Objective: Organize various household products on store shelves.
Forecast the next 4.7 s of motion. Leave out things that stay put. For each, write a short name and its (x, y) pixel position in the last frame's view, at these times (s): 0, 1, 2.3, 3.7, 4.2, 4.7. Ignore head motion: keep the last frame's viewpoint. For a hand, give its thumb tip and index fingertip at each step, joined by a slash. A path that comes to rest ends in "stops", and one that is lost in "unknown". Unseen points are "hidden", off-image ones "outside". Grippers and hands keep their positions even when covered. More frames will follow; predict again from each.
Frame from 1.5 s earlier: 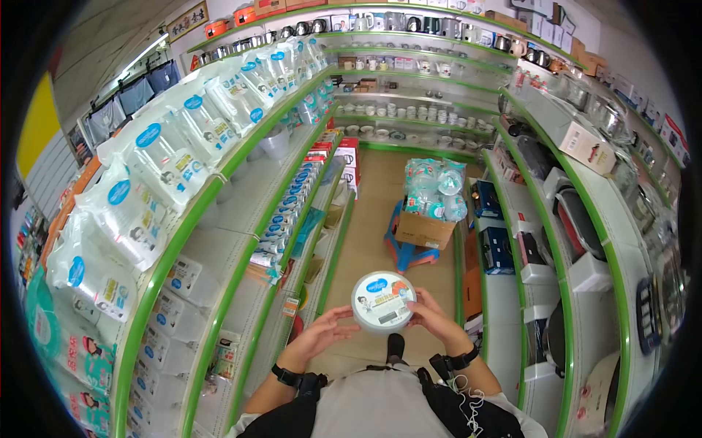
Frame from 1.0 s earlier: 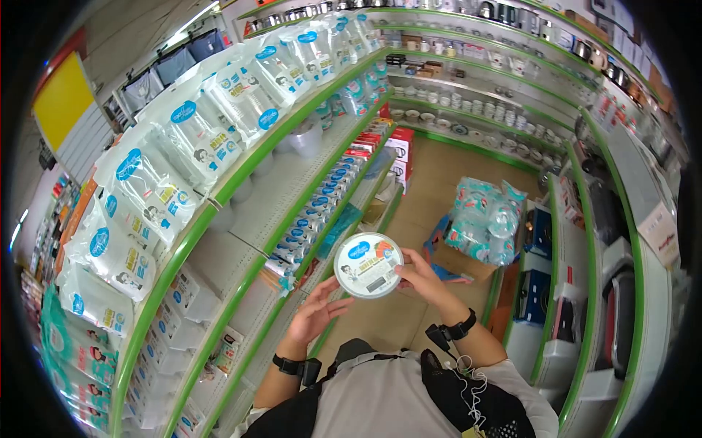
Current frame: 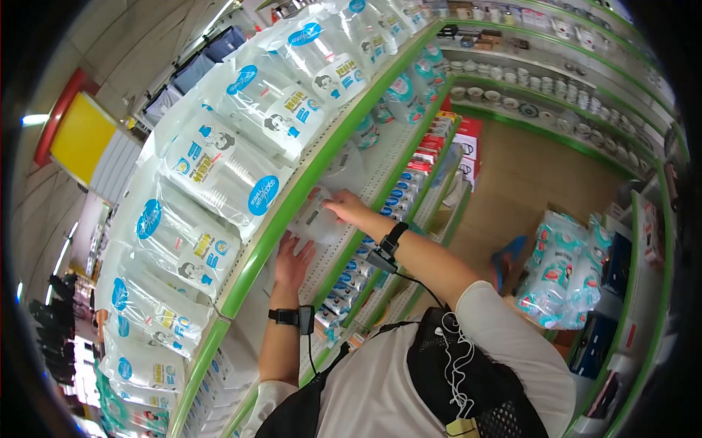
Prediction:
left hand: (291, 236)/(292, 227) (297, 414)/(296, 400) unknown
right hand: (323, 199)/(329, 198) (318, 346)/(317, 347) outside outside outside outside

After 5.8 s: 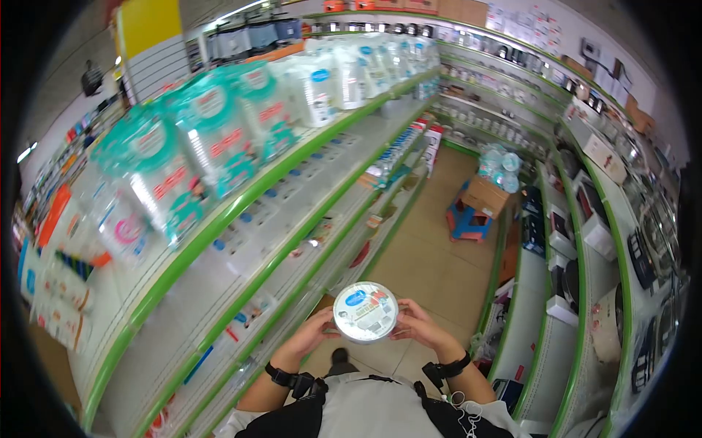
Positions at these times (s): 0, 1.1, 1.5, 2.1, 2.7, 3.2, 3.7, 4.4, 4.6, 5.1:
round clear plastic tub with white label: (365, 312) (452, 183) (456, 155) (412, 107) (393, 105) (402, 106) (402, 106) hidden hidden hidden
left hand: (331, 308)/(345, 305) (435, 171)/(438, 176) (445, 146)/(446, 149) (407, 106)/(403, 106) (382, 101)/(378, 103) (408, 115)/(400, 118) (471, 192)/(466, 191) (530, 289)/(522, 290) (524, 315)/(515, 317) (480, 403)/(469, 404)
right hand: (397, 314)/(393, 303) (473, 177)/(471, 178) (475, 150)/(472, 152) (428, 104)/(424, 104) (406, 100)/(398, 99) (417, 111)/(414, 112) (444, 151)/(442, 154) (465, 224)/(464, 229) (445, 253)/(443, 259) (382, 343)/(379, 350)

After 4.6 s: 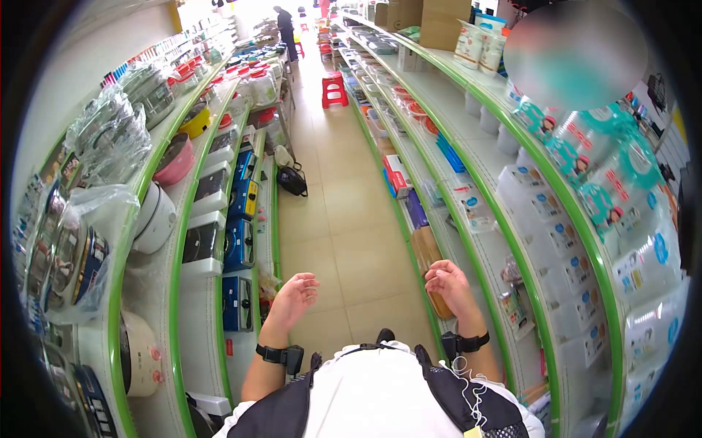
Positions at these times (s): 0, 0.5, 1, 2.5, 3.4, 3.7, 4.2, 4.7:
round clear plastic tub with white label: hidden hidden hidden (437, 84) (409, 160) (404, 223) (443, 345) (468, 427)
left hand: (301, 279)/(311, 275) (302, 195)/(310, 193) (319, 115)/(325, 116) (384, 68)/(389, 71) (413, 132)/(423, 147) (418, 192)/(427, 211) (475, 322)/(473, 341) (498, 409)/(494, 417)
right hand: (439, 270)/(434, 265) (411, 177)/(407, 175) (401, 112)/(401, 112) (440, 78)/(440, 83) (398, 154)/(410, 170) (386, 223)/(396, 239) (423, 352)/(427, 364) outside

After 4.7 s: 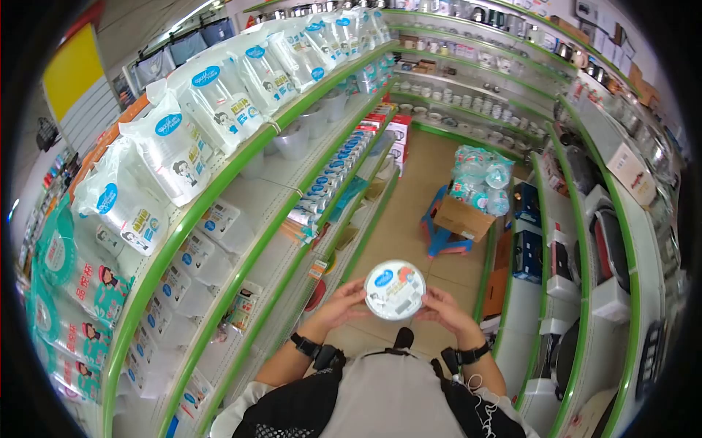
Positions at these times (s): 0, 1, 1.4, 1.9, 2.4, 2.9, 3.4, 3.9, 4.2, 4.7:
round clear plastic tub with white label: (395, 290) (279, 165) (274, 170) (273, 161) stops
left hand: (364, 289)/(370, 278) (263, 168)/(259, 163) (253, 169)/(252, 166) (285, 190)/(286, 187) (357, 171)/(358, 168) (349, 210)/(350, 206) (307, 308)/(307, 304) (290, 297)/(293, 293) (321, 251)/(325, 248) (384, 187)/(387, 185)
right hand: (423, 294)/(417, 288) (299, 141)/(298, 144) (289, 146)/(287, 146) (369, 141)/(364, 143) (425, 148)/(420, 149) (411, 162)/(406, 165) (370, 212)/(363, 216) (385, 210)/(379, 215) (428, 186)/(422, 190) (476, 153)/(471, 155)

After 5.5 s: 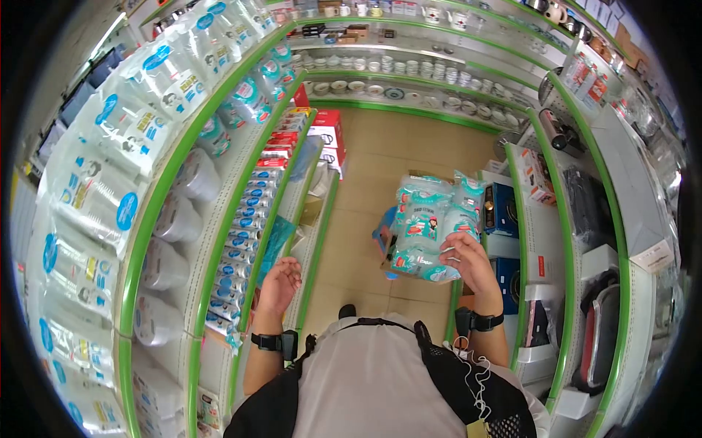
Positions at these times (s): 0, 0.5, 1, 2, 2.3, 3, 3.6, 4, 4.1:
cardboard box of teal cup packs: (432, 228) (432, 228) (432, 228) (431, 220) (431, 218) (443, 217) (442, 216) (451, 216) (452, 216)
left hand: (285, 261)/(292, 258) (282, 219)/(289, 218) (303, 222)/(308, 221) (409, 225)/(409, 231) (407, 227)/(413, 233) (431, 230)/(434, 233) unknown
right hand: (458, 240)/(450, 238) (474, 261)/(469, 261) (469, 269)/(468, 271) (473, 262)/(468, 258) (473, 258)/(467, 253) (482, 256)/(475, 253) (481, 253)/(474, 248) (486, 255)/(479, 250) (487, 256)/(480, 252)

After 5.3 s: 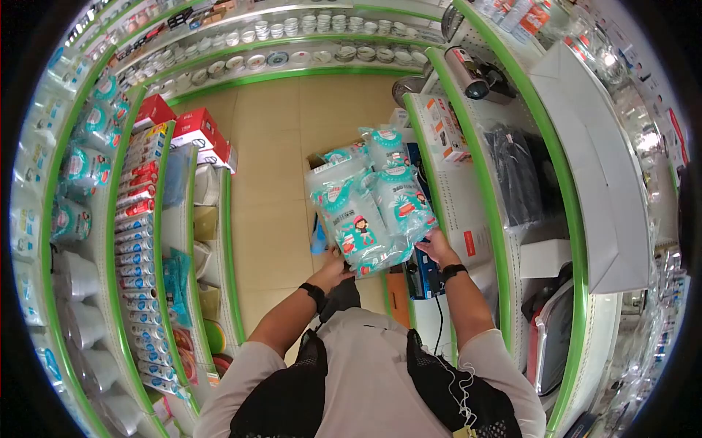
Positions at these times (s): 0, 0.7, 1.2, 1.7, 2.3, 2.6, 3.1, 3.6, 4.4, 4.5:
teal pack of disposable cups: (86, 171) (86, 171) (86, 171) (86, 171) (86, 171) (86, 171) (85, 180) (82, 172) (230, 91) (269, 94)
left hand: (351, 249)/(338, 242) (344, 252)/(334, 243) (278, 265)/(283, 259) (135, 296)/(142, 283) (85, 287)/(89, 274) (77, 232)/(80, 223) (82, 199)/(78, 197) (76, 212)/(69, 194) (207, 97)/(222, 79) (247, 92)/(265, 79)
right hand: (426, 230)/(423, 220) (428, 243)/(431, 230) (457, 258)/(457, 246) (206, 234)/(201, 211) (105, 208)/(103, 198) (92, 174)/(91, 163) (93, 176)/(88, 157) (90, 184)/(90, 154) (218, 109)/(249, 93) (258, 108)/(290, 101)

